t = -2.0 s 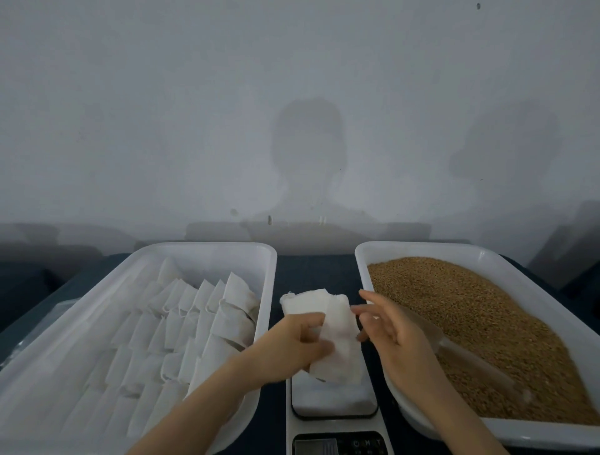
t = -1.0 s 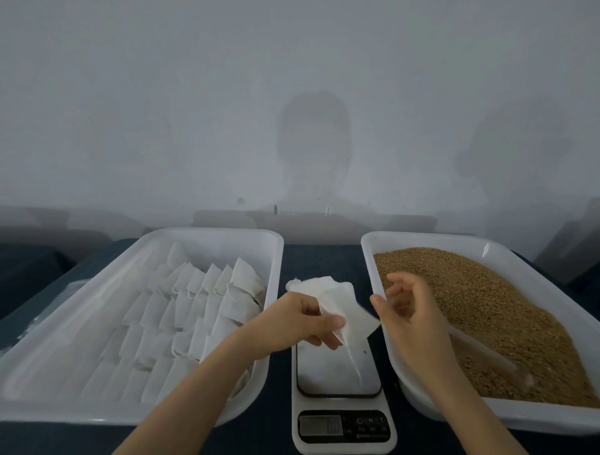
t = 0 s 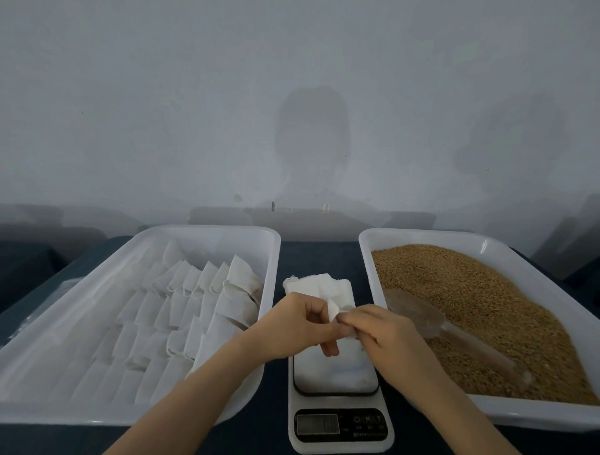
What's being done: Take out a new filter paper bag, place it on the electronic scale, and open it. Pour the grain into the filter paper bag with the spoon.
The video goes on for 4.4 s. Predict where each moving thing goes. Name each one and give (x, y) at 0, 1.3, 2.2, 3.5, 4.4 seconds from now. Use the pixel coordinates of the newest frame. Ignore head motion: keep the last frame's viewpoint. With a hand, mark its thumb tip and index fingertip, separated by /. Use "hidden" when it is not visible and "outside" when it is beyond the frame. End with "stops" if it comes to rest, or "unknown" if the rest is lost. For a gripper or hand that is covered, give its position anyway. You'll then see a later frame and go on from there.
white filter paper bag: (337, 317) (338, 324) (339, 337) (339, 336) (335, 339)
clear plastic scoop: (441, 326) (441, 326) (462, 302) (471, 323) (417, 313)
left hand: (352, 329)/(336, 339) (355, 336)/(353, 302) (351, 349)/(351, 303) (352, 349)/(353, 302) (356, 341)/(353, 302)
right hand: (353, 333)/(338, 328) (349, 317)/(341, 325) (498, 314)/(476, 287) (511, 350)/(487, 318) (462, 317)/(426, 292)

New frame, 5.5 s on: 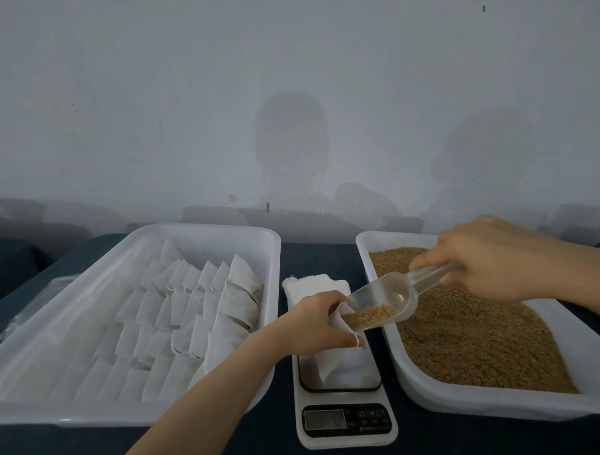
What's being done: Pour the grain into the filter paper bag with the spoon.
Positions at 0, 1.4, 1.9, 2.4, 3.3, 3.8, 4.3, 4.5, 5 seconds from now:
clear plastic scoop: (401, 292) (460, 274) (440, 308) (461, 314) (413, 299) (403, 294) (388, 287) stops
right hand: (427, 273)/(398, 274) (497, 269)/(462, 248) (476, 315)/(447, 292) (494, 332)/(473, 308) (449, 300)/(423, 278) (435, 281)/(404, 267) (432, 273)/(388, 264) (451, 276)/(403, 270) (434, 271)/(390, 264)

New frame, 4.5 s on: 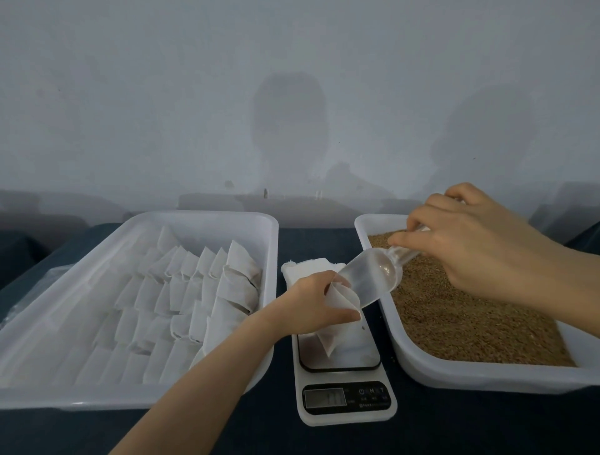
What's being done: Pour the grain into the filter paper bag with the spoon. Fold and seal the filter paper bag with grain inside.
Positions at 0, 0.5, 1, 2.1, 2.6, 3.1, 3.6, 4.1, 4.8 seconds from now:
clear plastic scoop: (384, 267) (383, 266) (382, 265) (454, 288) (453, 302) (463, 306) (439, 276) (406, 269) (394, 264)
right hand: (450, 254)/(402, 250) (433, 250)/(388, 243) (453, 255)/(406, 247) (490, 289)/(454, 263) (491, 308)/(462, 286) (498, 320)/(476, 292) (479, 288)/(452, 258) (441, 260)/(409, 244) (479, 257)/(422, 240)

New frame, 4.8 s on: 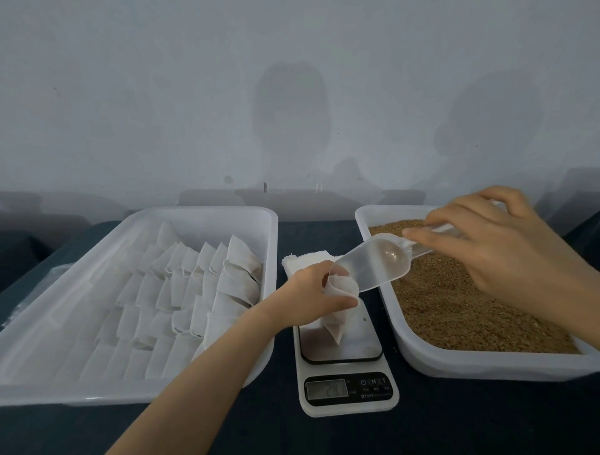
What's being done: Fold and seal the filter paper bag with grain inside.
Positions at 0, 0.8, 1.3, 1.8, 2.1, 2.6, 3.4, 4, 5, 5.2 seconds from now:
white filter paper bag: (339, 308) (341, 308) (339, 309) (359, 290) (354, 288) (342, 288) (340, 304) stops
clear plastic scoop: (394, 254) (441, 286) (447, 288) stops
left hand: (357, 296)/(348, 270) (357, 296)/(349, 273) (354, 285)/(349, 269) (330, 261)/(335, 258) (345, 284)/(339, 266) (330, 273)/(327, 270) (330, 285)/(325, 285) (331, 284)/(327, 283) (336, 290)/(328, 279) (347, 303)/(337, 270)
right hand: (480, 246)/(422, 229) (467, 292)/(453, 275) (339, 298)/(341, 298) (367, 273)/(363, 274) (358, 262)/(356, 266) (357, 270)/(357, 265) (352, 286)/(350, 283) stops

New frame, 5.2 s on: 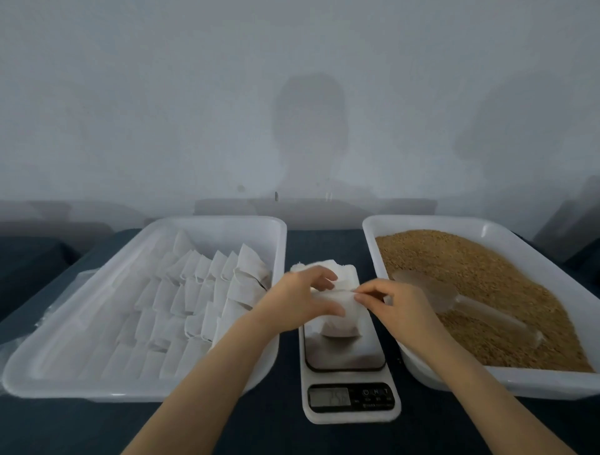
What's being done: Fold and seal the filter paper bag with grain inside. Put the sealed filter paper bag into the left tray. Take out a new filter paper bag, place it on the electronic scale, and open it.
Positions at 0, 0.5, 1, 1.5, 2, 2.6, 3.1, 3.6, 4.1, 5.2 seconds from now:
white filter paper bag: (340, 312) (295, 251) (202, 242) (200, 244) stops
white filter paper bag: hidden hidden hidden hidden (331, 272) (314, 233) (336, 270) (349, 284) (351, 289) (346, 278)
left hand: (348, 312)/(340, 279) (292, 246)/(280, 255) (197, 241)/(195, 247) (249, 200)/(249, 197) (313, 286)/(313, 280) (304, 227)/(304, 236) (326, 272)/(322, 265) (363, 306)/(356, 300) (346, 288)/(341, 296) (358, 299)/(355, 295)
right hand: (356, 297)/(351, 292) (369, 283)/(360, 277) (367, 281)/(359, 277) (388, 270)/(377, 266) (398, 270)/(388, 268) (396, 269)/(385, 267) (354, 273)/(344, 274) (350, 280)/(353, 263) (345, 285)/(357, 252) (358, 283)/(348, 289)

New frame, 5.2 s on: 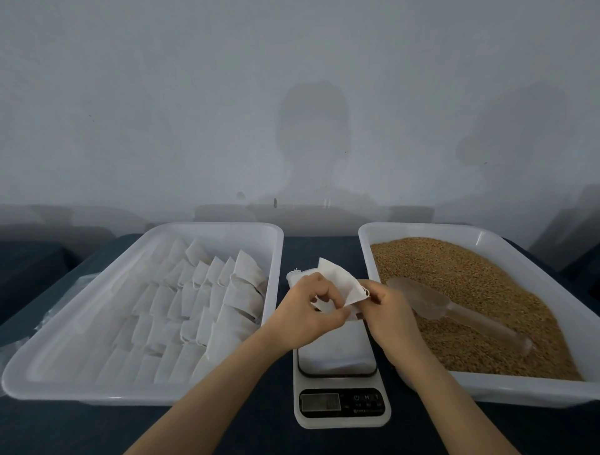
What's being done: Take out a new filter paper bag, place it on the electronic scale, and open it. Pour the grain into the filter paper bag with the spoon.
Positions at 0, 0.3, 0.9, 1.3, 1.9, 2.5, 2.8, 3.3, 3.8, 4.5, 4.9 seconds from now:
clear plastic scoop: (445, 307) (445, 307) (445, 307) (445, 307) (445, 307) (468, 302) (443, 299) (452, 300) (470, 301) (418, 302) (407, 295)
white filter paper bag: (338, 286) (334, 297) (341, 295) (341, 306) (340, 310) (334, 324) stops
left hand: (350, 307)/(347, 303) (321, 277)/(312, 258) (332, 289)/(320, 257) (354, 323)/(345, 284) (360, 327)/(345, 294) (359, 326)/(346, 291) (360, 327)/(349, 291) (359, 328)/(348, 292) (359, 330)/(352, 291) (359, 333)/(350, 290) (363, 337)/(352, 302)
right hand: (351, 291)/(341, 296) (351, 288)/(351, 282) (365, 286)/(358, 285) (347, 298)/(343, 296) (420, 281)/(418, 271) (476, 303)/(482, 309) (446, 301)/(450, 302) (456, 306)/(453, 304) (485, 314)/(480, 300) (438, 307)/(423, 294) (418, 292)/(408, 292)

